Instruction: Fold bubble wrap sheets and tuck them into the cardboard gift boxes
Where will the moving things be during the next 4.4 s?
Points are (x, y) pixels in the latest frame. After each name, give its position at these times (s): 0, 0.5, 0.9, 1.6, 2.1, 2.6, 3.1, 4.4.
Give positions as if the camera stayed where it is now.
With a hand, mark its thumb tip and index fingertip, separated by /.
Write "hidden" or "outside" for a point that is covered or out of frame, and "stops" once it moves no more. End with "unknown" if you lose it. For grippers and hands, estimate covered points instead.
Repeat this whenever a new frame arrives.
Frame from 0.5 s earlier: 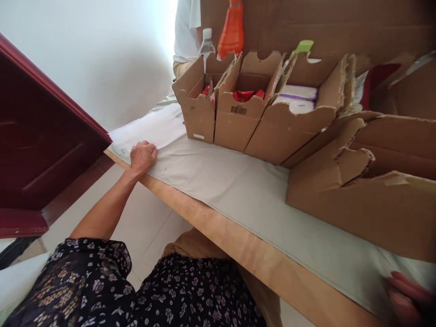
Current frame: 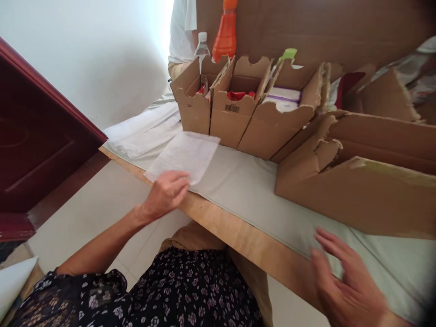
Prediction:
wide bubble wrap sheet: (184, 159) (229, 210) (245, 223) (246, 226) (222, 213) (235, 209) (236, 209) (241, 202)
left hand: (185, 184)/(189, 185) (201, 232)/(207, 232) (213, 213)/(210, 215) (214, 209)/(206, 211) (208, 220)/(189, 195) (212, 233)/(197, 203) (218, 228)/(232, 219) (227, 208)/(227, 197)

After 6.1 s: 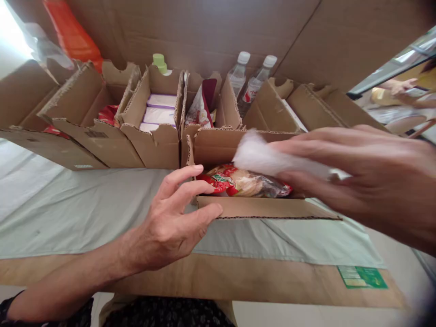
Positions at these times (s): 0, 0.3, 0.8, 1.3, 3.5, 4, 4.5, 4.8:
cardboard box with red snack bag: (262, 182) (262, 182) (262, 182) (262, 182) (266, 195) (259, 149) (250, 127) (250, 127)
wide bubble wrap sheet: (279, 159) (242, 163) (204, 167) (209, 169) (209, 169) hidden hidden hidden
left hand: (203, 210)/(217, 212) (202, 208)/(217, 210) (206, 202)/(217, 204) (199, 209)/(176, 160) (265, 298)/(271, 255) (292, 222)/(282, 178) (275, 217)/(261, 177) (166, 255)/(172, 238)
right hand: (286, 162)/(268, 150) (209, 168)/(215, 175) (215, 169)/(206, 176) (384, 189)/(402, 165) unknown

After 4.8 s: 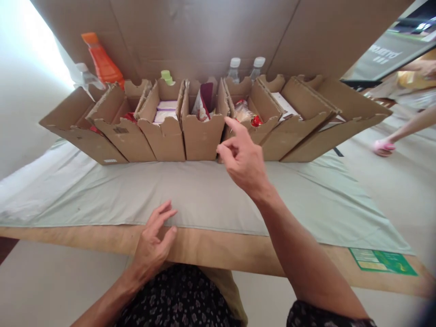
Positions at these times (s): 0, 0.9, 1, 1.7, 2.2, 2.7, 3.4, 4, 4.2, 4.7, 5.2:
cardboard box with white and maroon pouch: (203, 120) (261, 222) (260, 223) (217, 158) (213, 155) stops
narrow bubble wrap sheet: hidden hidden hidden hidden (59, 168) (61, 171) (152, 233) (153, 232) (148, 237) (180, 230) (192, 222)
left hand: (174, 225)/(179, 212) (183, 219)/(172, 185) (193, 223)/(192, 196) (168, 199)/(165, 175) (51, 174)/(55, 169) (68, 181)/(74, 182) (154, 256)/(161, 250) (99, 247)/(103, 256) (102, 253)/(101, 262) (124, 238)/(125, 243) (147, 228)/(142, 233)
right hand: (223, 147)/(222, 122) (350, 290)/(379, 244) (287, 283)/(292, 246) (234, 199)/(237, 192) unknown

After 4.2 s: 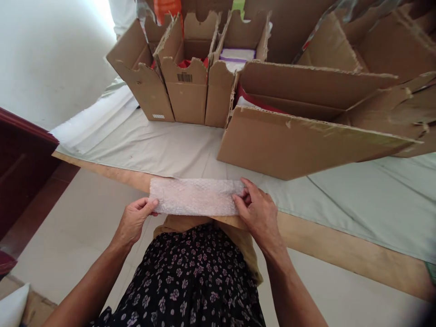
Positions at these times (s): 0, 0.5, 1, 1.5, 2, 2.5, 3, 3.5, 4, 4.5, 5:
narrow bubble wrap sheet: (196, 196) (237, 197) (242, 193) (236, 192) (242, 193) (243, 204) (197, 170) (197, 168) (196, 166) (197, 165) (198, 172)
left hand: (159, 199)/(155, 206) (182, 191)/(180, 196) (196, 188)/(191, 192) (214, 194)/(218, 191) (207, 201)/(217, 194) (198, 168)/(210, 168) (172, 195)/(190, 182) (188, 209)/(198, 202) (182, 194)/(188, 195) (184, 183)/(185, 171) (185, 195)/(190, 190)
right hand: (237, 193)/(238, 180) (284, 211)/(297, 195) (288, 201)/(297, 189) (248, 205)/(245, 193) (291, 221)/(280, 216) (290, 254)/(283, 253) (209, 220)/(204, 205) (204, 210)/(200, 205) (205, 207)/(202, 183) (210, 194)/(205, 181) (204, 193)/(197, 191)

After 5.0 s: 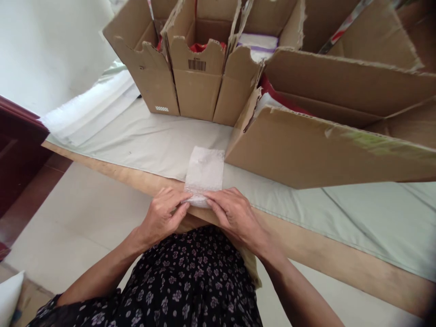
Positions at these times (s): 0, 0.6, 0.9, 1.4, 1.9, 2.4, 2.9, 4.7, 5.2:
cardboard box with white and maroon pouch: (330, 123) (330, 123) (330, 123) (330, 123) (330, 123) (330, 123) (356, 133) outside (324, 178)
narrow bubble wrap sheet: (204, 175) (205, 186) (205, 184) (201, 201) (233, 221) (372, 258) (363, 87) (305, 58) (305, 58)
left hand: (188, 201)/(195, 196) (192, 206)/(197, 199) (192, 189)/(194, 182) (197, 206)/(201, 192) (229, 232)/(234, 215) (277, 218)/(299, 171) (318, 142)/(305, 128) (325, 175)/(312, 101) (243, 226)/(229, 179)
right hand: (210, 199)/(201, 197) (211, 204)/(201, 200) (209, 206)/(204, 198) (214, 204)/(207, 199) (253, 223)/(248, 221) outside/(429, 269) outside outside (366, 225)/(355, 199)

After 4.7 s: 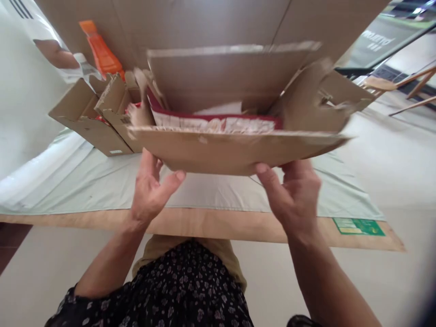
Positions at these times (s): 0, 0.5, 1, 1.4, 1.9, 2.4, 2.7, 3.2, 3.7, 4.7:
cardboard box with white and maroon pouch: (232, 118) (206, 172) (195, 157) (196, 150) (208, 126) (206, 110) (204, 101) stops
cardboard box with purple-white tissue packs: (168, 106) (168, 106) (168, 106) (168, 106) (168, 106) (168, 106) (168, 106) (170, 113) (223, 177) (237, 144)
left hand: (185, 172)/(172, 138) (179, 221)/(162, 190) (202, 228)/(177, 193) (213, 230)/(196, 194) (236, 188)/(220, 153) (233, 156)/(217, 131) (171, 196)/(173, 184) (156, 201)/(158, 193) (160, 208)/(143, 183) (113, 183)/(116, 176)
right hand: (256, 165)/(260, 152) (238, 192)/(239, 179) (229, 149)/(237, 128) (226, 148)/(223, 132) (243, 145)/(230, 143) (243, 146)/(232, 144) (212, 150)/(208, 139) (175, 127)/(172, 130) (286, 192)/(289, 168) (243, 189)/(242, 182)

